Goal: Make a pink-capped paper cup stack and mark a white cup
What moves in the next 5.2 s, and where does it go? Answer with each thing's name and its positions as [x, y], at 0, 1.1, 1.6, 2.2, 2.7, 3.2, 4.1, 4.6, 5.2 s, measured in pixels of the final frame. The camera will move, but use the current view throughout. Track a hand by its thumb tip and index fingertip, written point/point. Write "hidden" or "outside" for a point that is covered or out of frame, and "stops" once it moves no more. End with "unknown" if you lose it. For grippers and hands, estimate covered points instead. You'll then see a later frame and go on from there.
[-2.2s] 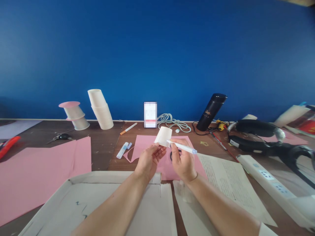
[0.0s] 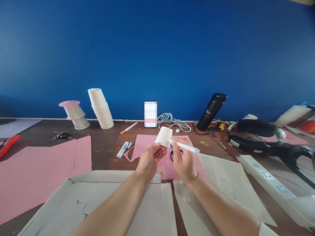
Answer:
left hand: [160, 143]/[162, 144] [161, 144]/[162, 144] [161, 144]/[162, 144] [163, 144]/[165, 146] [165, 145]/[167, 146] stops

